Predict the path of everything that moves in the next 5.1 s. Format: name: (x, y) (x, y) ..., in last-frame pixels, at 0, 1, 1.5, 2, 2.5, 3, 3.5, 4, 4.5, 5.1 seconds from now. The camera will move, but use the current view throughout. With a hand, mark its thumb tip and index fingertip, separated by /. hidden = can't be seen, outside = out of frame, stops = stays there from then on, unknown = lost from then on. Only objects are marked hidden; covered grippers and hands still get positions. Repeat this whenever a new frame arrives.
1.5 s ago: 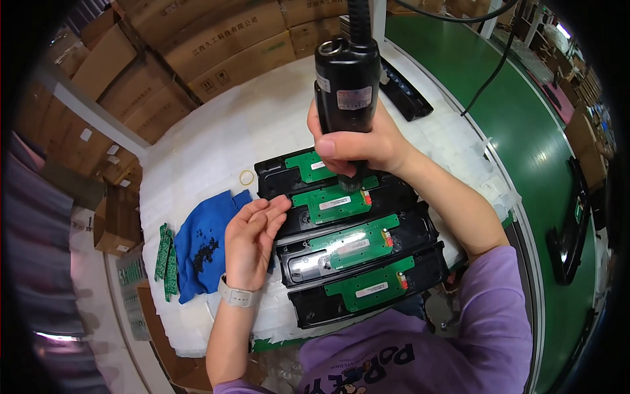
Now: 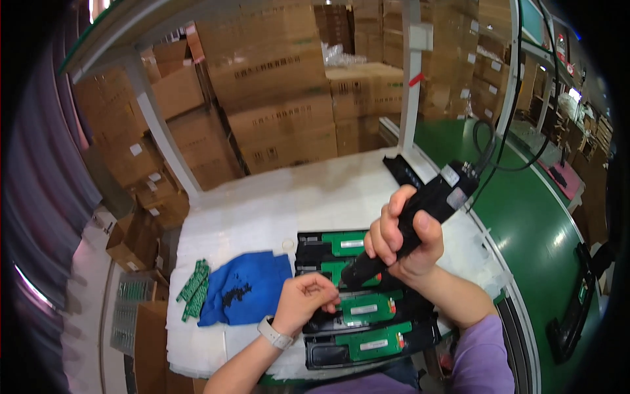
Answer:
black electric screwdriver: (413, 223) (377, 217) (369, 224) (392, 212) (388, 211) (405, 209) (399, 219) (398, 226) (394, 227) (406, 212)
left hand: (334, 289)/(335, 292) (334, 291)/(333, 279) (333, 290)/(333, 281) (243, 285)/(238, 278) (236, 276)/(234, 274) (314, 262)/(319, 264) (325, 278)/(335, 281) (330, 284)/(340, 283) (334, 294)/(338, 284) (308, 271)/(310, 266)
right hand: (426, 214)/(397, 211) (357, 226)/(353, 222) (340, 248)/(346, 240) (404, 202)/(382, 200) (388, 210)/(370, 207) (423, 184)/(392, 186) (438, 193)/(394, 187) (429, 213)/(385, 204) (421, 204)/(384, 200) (385, 214)/(379, 211)

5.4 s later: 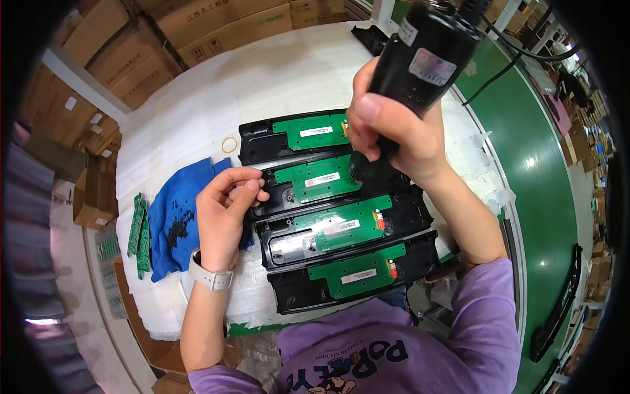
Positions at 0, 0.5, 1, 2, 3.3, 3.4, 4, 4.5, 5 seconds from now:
black electric screwdriver: (408, 91) (405, 99) (442, 130) (431, 124) (402, 68) (405, 70) (456, 138) (446, 145) (323, 68)
left hand: (256, 182)/(259, 174) (263, 182)/(265, 175) (306, 215)/(309, 203) (314, 218)/(320, 209) (237, 169)/(251, 179) (246, 178)/(254, 179) (300, 208)/(304, 210) (310, 217)/(313, 219) (219, 170)/(232, 159)
right hand: (362, 101)/(357, 99) (347, 132)/(348, 117) (502, 86)/(445, 67) (474, 69)/(428, 69) (363, 74)/(371, 86) (368, 73)/(373, 86) (526, 115)/(458, 76) (516, 119)/(441, 91) (269, 85)/(266, 80)

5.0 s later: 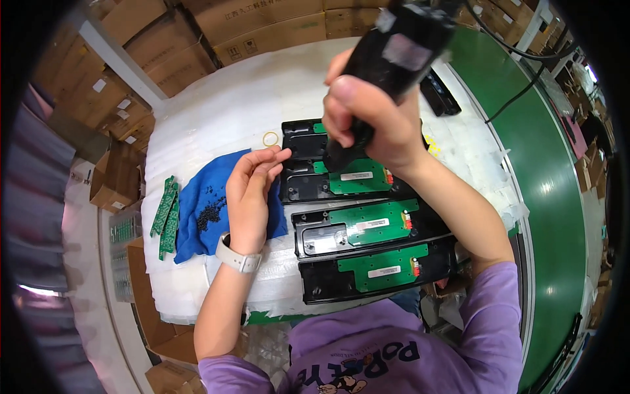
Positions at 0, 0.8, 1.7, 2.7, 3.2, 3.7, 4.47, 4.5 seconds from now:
black electric screwdriver: (381, 77) (327, 74) (298, 93) (451, 111) (440, 121) (399, 110) (400, 134) (406, 140)
left hand: (262, 160)/(276, 150) (273, 160)/(277, 161) (286, 168)/(286, 164) (325, 195)/(321, 189) (328, 205)/(325, 196) (343, 225)/(342, 216) stops
right hand: (338, 84)/(330, 80) (286, 93)/(294, 97) (265, 132)/(283, 123) (492, 66)/(435, 48) (455, 61)/(418, 60) (364, 127)/(352, 121) (341, 182)/(350, 159) (343, 190)/(353, 159)

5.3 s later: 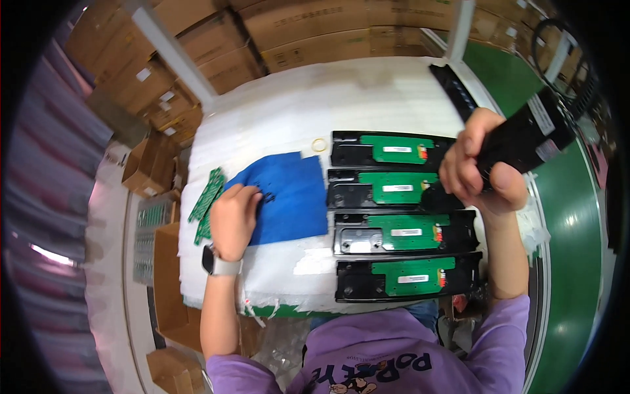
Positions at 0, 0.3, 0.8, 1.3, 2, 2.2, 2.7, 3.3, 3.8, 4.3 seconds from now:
black electric screwdriver: (502, 150) (516, 137) (520, 171) (514, 180) (495, 170) (494, 160) (464, 151) (468, 167) (491, 168) (485, 168)
left hand: (256, 196)/(255, 194) (264, 183)/(272, 183) (378, 201)/(386, 205) (383, 218)/(392, 217) (388, 232)/(394, 223) (376, 217)/(378, 212) (377, 210)/(378, 208) (373, 207)/(377, 212) (376, 214)/(374, 212) (384, 228)/(387, 223)
right hand: (503, 176)/(472, 144) (521, 139)/(488, 121) (571, 174)/(530, 133) (570, 190)/(527, 145) (537, 142)/(498, 123) (521, 130)/(478, 121) (416, 176)/(418, 164) (420, 205)/(419, 178) (544, 147)/(506, 127) (527, 135)/(486, 120)

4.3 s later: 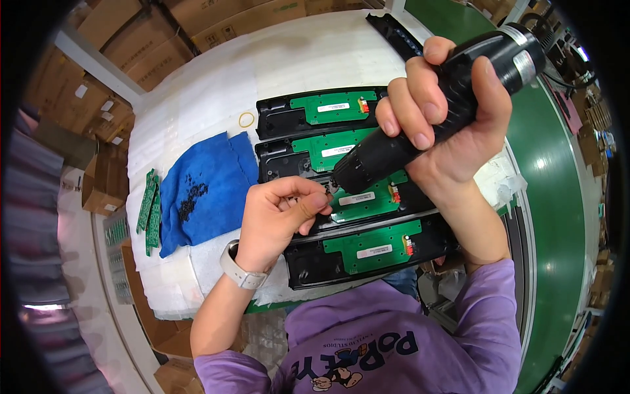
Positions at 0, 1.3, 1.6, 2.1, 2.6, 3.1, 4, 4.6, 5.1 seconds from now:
black electric screwdriver: (438, 108) (428, 82) (461, 113) (457, 123) (453, 111) (444, 84) (441, 98) (465, 127) (463, 109)
left hand: (326, 199)/(329, 193) (309, 185)/(305, 180) (322, 191)/(317, 198) (320, 187)/(324, 201) (309, 178)/(324, 192) (288, 169)/(300, 164) (310, 179)/(310, 176) (335, 204)/(332, 205) (319, 190)/(312, 170)
right hand: (493, 63)/(430, 46) (380, 113)/(378, 100) (514, 82)/(447, 56) (531, 111)/(463, 72) (501, 65)/(437, 56) (412, 98)/(402, 103) (380, 146)/(381, 117) (532, 111)/(481, 80) (481, 96)/(418, 90)

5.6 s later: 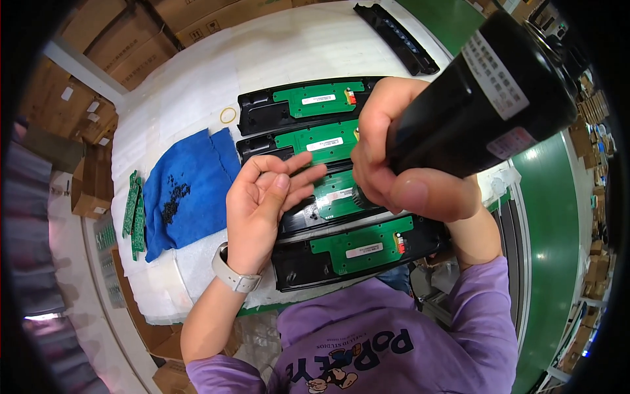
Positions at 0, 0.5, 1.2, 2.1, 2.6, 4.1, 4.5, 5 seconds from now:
black electric screwdriver: (458, 126) (441, 135) (434, 137) (479, 117) (481, 122) (459, 78) (496, 104) (501, 136)
left hand: (285, 174)/(290, 165) (294, 183)/(301, 169) (301, 182)/(335, 179) (319, 200)/(326, 194) (325, 210)/(328, 200) (328, 216)/(331, 199) (323, 222)/(328, 199) (174, 208)/(170, 200)
right hand: (393, 187)/(378, 141) (342, 205)/(365, 169) (517, 147)/(436, 101) (548, 108)/(492, 71) (554, 124)/(490, 71) (422, 94)/(420, 98) (465, 140)/(433, 93) (513, 165)/(469, 114)

